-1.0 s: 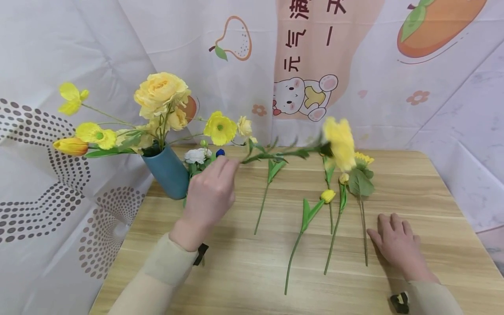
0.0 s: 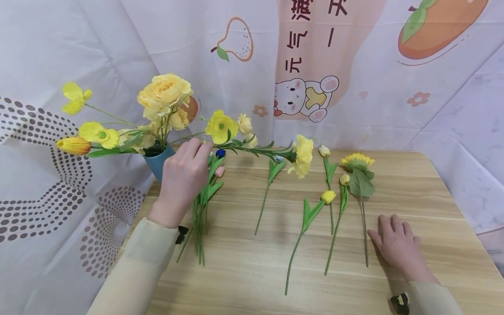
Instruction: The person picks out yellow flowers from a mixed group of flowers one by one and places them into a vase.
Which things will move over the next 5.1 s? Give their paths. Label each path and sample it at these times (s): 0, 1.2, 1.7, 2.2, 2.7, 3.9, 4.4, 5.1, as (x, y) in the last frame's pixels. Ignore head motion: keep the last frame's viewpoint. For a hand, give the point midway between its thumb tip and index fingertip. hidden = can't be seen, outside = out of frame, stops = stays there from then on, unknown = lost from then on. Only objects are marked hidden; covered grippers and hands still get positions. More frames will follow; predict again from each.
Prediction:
yellow carnation: (268, 152) (199, 100) (170, 95) (176, 105) (181, 108) stops
left hand: (210, 146) (170, 131) (159, 130) (162, 144) (162, 149) (283, 212) (304, 233) (289, 240)

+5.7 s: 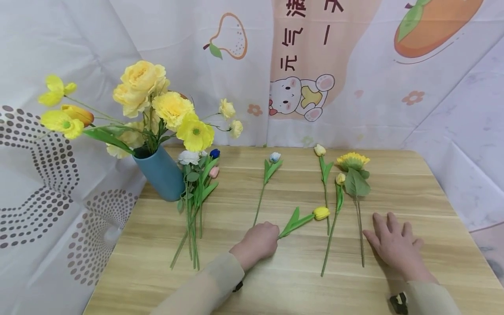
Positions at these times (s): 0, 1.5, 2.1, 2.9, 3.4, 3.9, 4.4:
bright yellow tulip: (285, 233) (254, 181) (218, 160) (187, 140) (165, 136) stops
left hand: (276, 244) (233, 178) (192, 153) (160, 146) (151, 151) (152, 156) (203, 182)

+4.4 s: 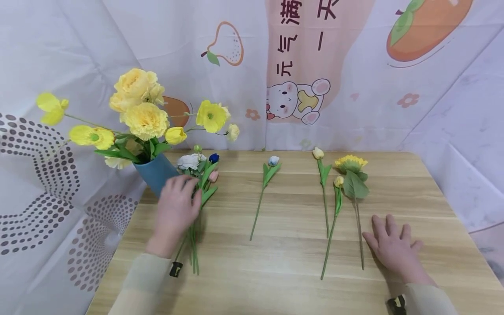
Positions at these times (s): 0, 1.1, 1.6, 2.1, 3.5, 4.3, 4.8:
cream tulip: (324, 182) (324, 182) (324, 183) (316, 187) (296, 197) stops
left hand: (202, 186) (249, 235) (249, 234) unknown
right hand: (377, 224) (368, 215) (329, 222) (317, 233) (371, 220) (377, 222) (378, 222)

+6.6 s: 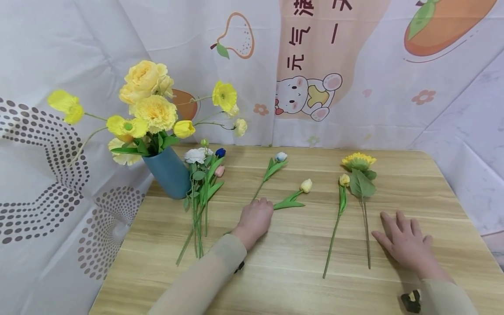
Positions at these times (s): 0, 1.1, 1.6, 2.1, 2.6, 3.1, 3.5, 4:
cream tulip: (282, 204) (261, 183) (248, 167) (234, 152) (221, 141) (202, 124) (181, 115) (169, 118)
left hand: (270, 214) (236, 184) (224, 168) (210, 151) (198, 142) (185, 134) (170, 130) (161, 137)

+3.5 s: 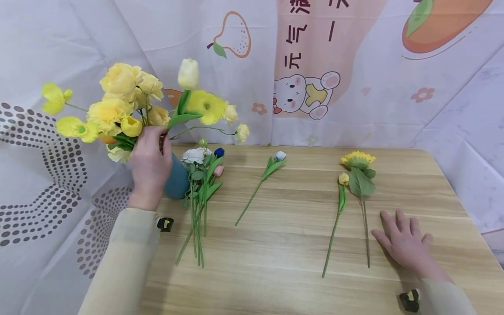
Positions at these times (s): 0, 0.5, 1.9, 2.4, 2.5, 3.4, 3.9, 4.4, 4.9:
cream tulip: (178, 116) (166, 118) (159, 122) stops
pale yellow tulip: (338, 215) (338, 215) (338, 215) (338, 215) (338, 215) (326, 214) (298, 221) (291, 224) (291, 224)
sunflower: (362, 190) (362, 190) (362, 190) (362, 190) (362, 190) (339, 192) (308, 197) (303, 200) (303, 199)
left hand: (167, 130) (158, 138) (167, 158) (205, 176) (210, 180) (223, 190) (241, 200) (273, 217) (298, 240)
right hand: (386, 221) (386, 221) (386, 221) (382, 218) (378, 217) (335, 231) (309, 239) (305, 241) (334, 230)

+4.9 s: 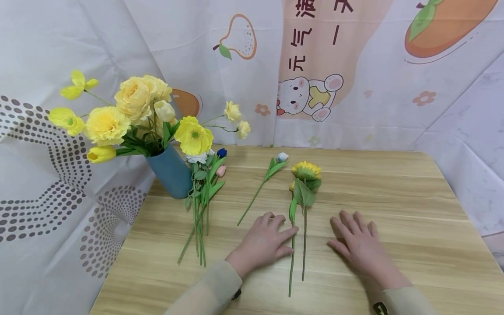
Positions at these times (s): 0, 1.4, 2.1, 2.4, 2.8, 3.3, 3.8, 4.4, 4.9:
pale yellow tulip: (293, 225) (255, 205) (233, 176) (231, 160) (223, 145) (208, 126) (156, 107) (148, 115) (166, 129)
left hand: (301, 241) (241, 211) (205, 171) (197, 160) (189, 151) (177, 140) (161, 133) (156, 135) (159, 147)
right hand: (336, 231) (359, 229) stops

